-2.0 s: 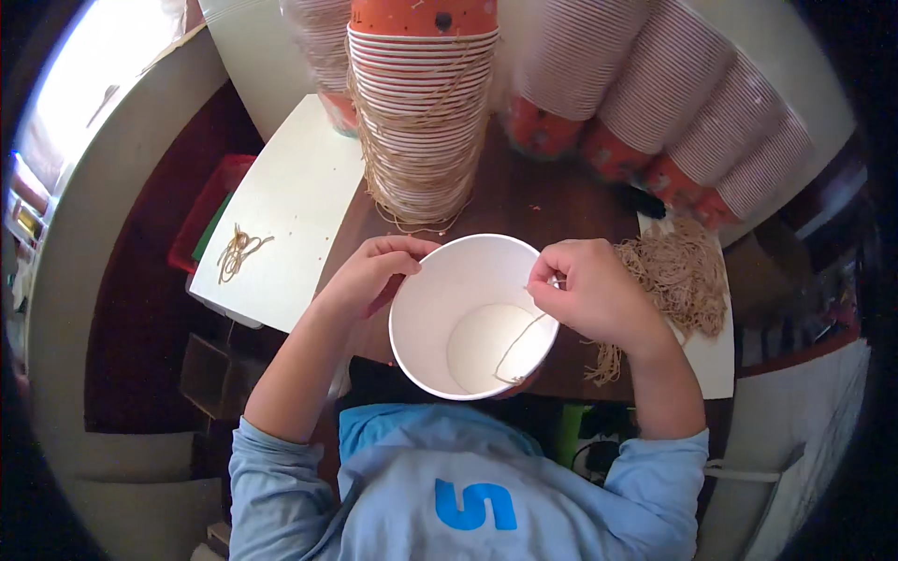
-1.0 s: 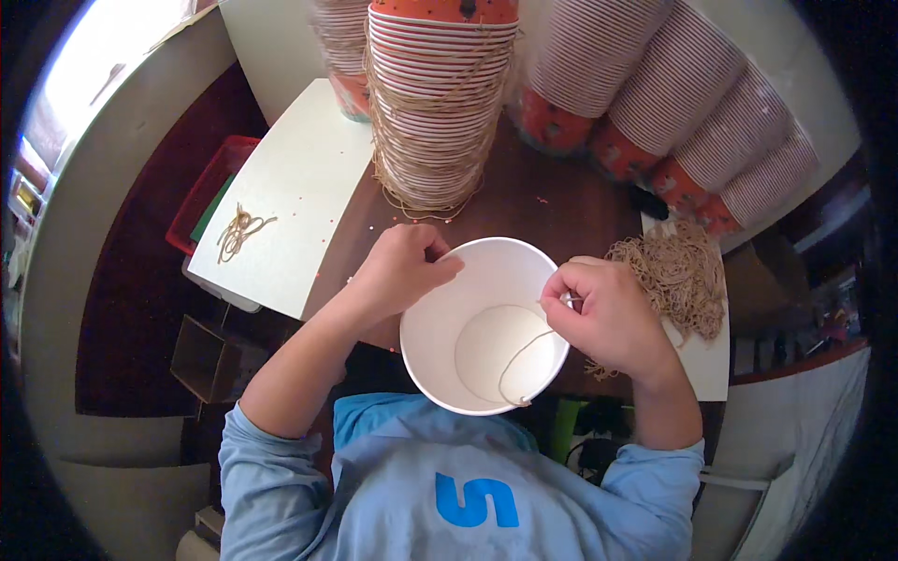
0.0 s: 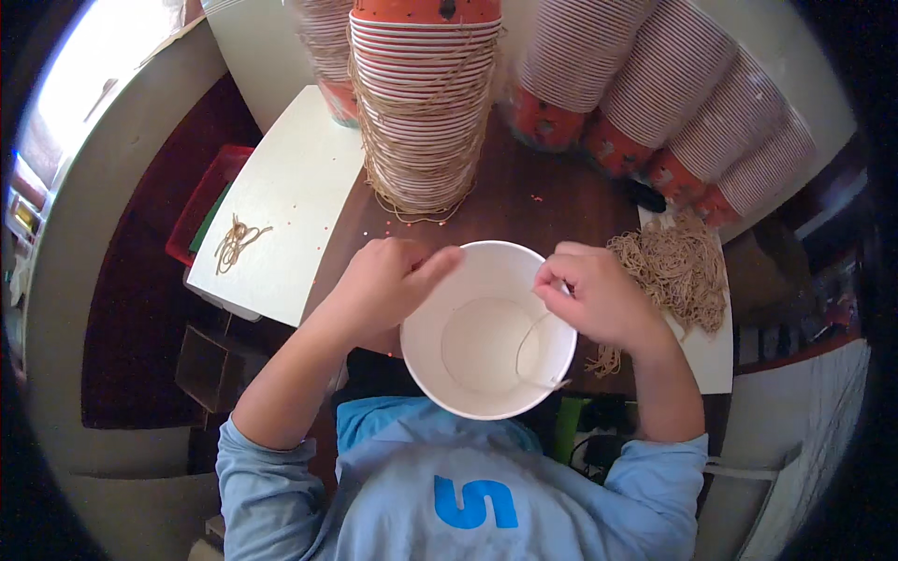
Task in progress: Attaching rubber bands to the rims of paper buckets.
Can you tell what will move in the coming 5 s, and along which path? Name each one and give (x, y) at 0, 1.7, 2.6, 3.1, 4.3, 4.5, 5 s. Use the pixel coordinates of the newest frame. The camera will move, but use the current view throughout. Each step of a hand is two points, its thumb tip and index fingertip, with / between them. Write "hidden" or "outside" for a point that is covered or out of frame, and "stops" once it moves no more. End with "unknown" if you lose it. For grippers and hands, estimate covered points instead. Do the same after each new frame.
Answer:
orange paper bucket with white interior: (488, 330) (500, 308) (504, 306) (506, 276) (502, 292) (497, 296) (495, 299)
tan twine string: (519, 351) hidden hidden (460, 312) (435, 318) (425, 332) (468, 314)
left hand: (451, 270)/(427, 275) (416, 296)/(418, 282) (420, 306)/(420, 298) (384, 336)/(389, 340) (415, 351)/(417, 340) (415, 362)/(416, 352) (419, 363)/(420, 354)
right hand: (546, 291)/(549, 286) (440, 285)/(442, 288) (439, 293)/(442, 296) (505, 362)/(504, 312) (451, 354)/(450, 340) (449, 365)/(445, 346) (459, 363)/(460, 345)

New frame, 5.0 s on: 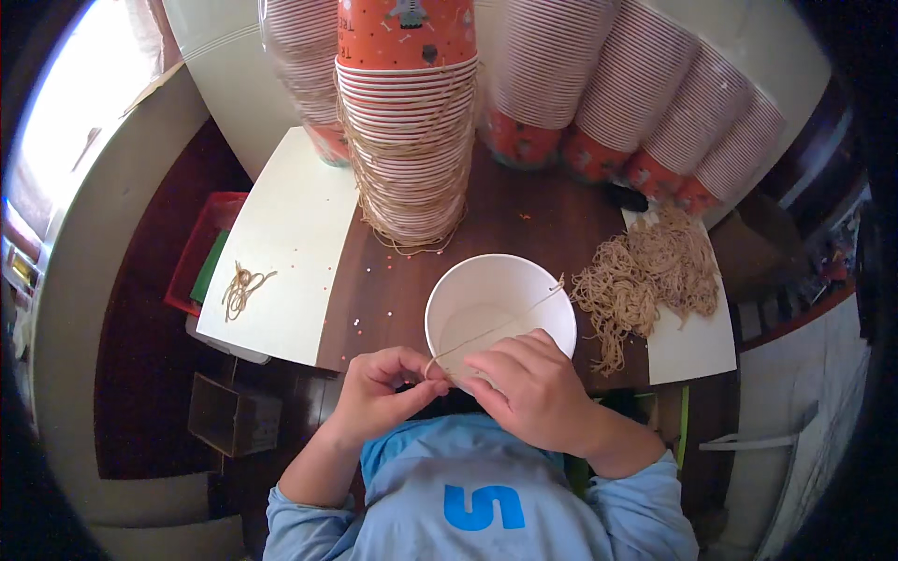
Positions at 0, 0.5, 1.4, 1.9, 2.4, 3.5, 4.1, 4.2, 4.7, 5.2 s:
orange paper bucket with white interior: (500, 318) (499, 322) (441, 277) (423, 277) (419, 278) (414, 275) stops
tan twine string: (477, 335) (478, 340) (440, 340) (428, 342) (425, 339) (419, 333) (417, 328) (417, 319) (414, 336) (411, 337)
left hand: (437, 386)/(438, 377) (439, 391)/(440, 381) (433, 363)/(429, 357) (425, 364)/(416, 359) (427, 365)/(418, 358) (417, 365)/(415, 363) (425, 368)/(418, 361) (423, 368)/(416, 361) (421, 371)/(409, 359) (415, 369)/(408, 357)
right hand: (475, 380)/(475, 364) (487, 388)/(484, 379) (455, 362)/(445, 349) (450, 351)/(432, 349) (444, 353)/(427, 349) (443, 354)/(428, 352) (432, 362)/(435, 357) (435, 360)/(435, 355) (438, 358)/(437, 352) (441, 357)/(440, 345)

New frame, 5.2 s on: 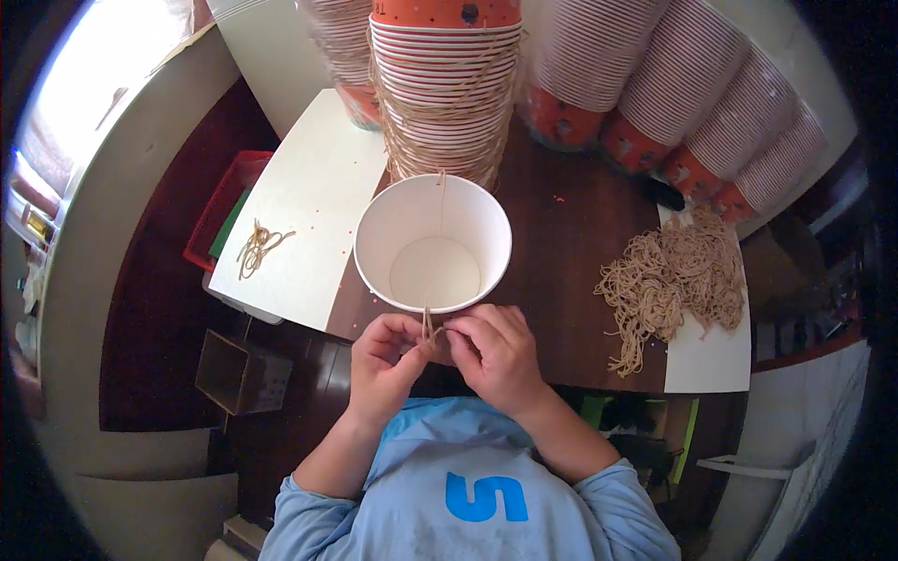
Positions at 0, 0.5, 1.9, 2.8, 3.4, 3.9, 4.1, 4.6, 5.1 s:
orange paper bucket with white interior: (432, 245) (431, 244) (431, 244) (431, 245) (407, 251) stops
tan twine string: (427, 311) (428, 308) (427, 306) (426, 309) (401, 316) (408, 312) (407, 298) (406, 297) (402, 292)
right hand: (456, 336)/(456, 323) (435, 335)/(427, 326) (462, 333)/(466, 332) (464, 335)/(466, 328) (434, 335)/(430, 326) (433, 335)/(422, 334) (432, 334)/(421, 335) (423, 354)/(418, 345) (435, 328)/(419, 328)

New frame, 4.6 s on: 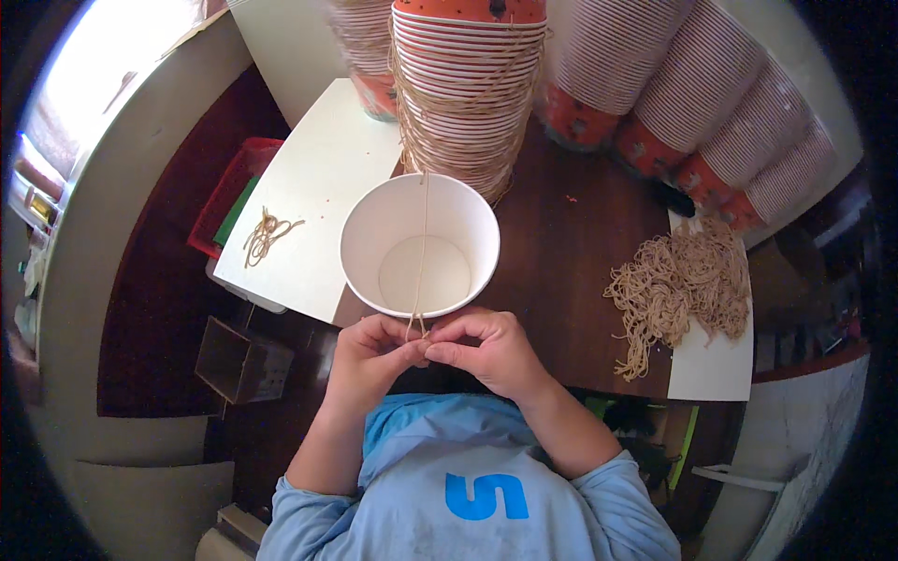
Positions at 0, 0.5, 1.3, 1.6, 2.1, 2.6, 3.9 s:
tan twine string: (418, 292) (414, 287) (416, 283) (417, 286) (401, 283) (395, 302) (399, 280)
left hand: (422, 343)/(418, 338) (423, 340)/(419, 333) (427, 344)/(421, 333) (417, 347)/(415, 343) (412, 349)/(411, 346) (416, 343)/(410, 332) (418, 357)/(405, 362)
right hand: (433, 350)/(429, 341) (446, 324)/(429, 323) (442, 329)/(429, 331) (445, 320)/(430, 325) (433, 322)/(420, 317) (443, 329)/(440, 325) (430, 359)/(431, 347)

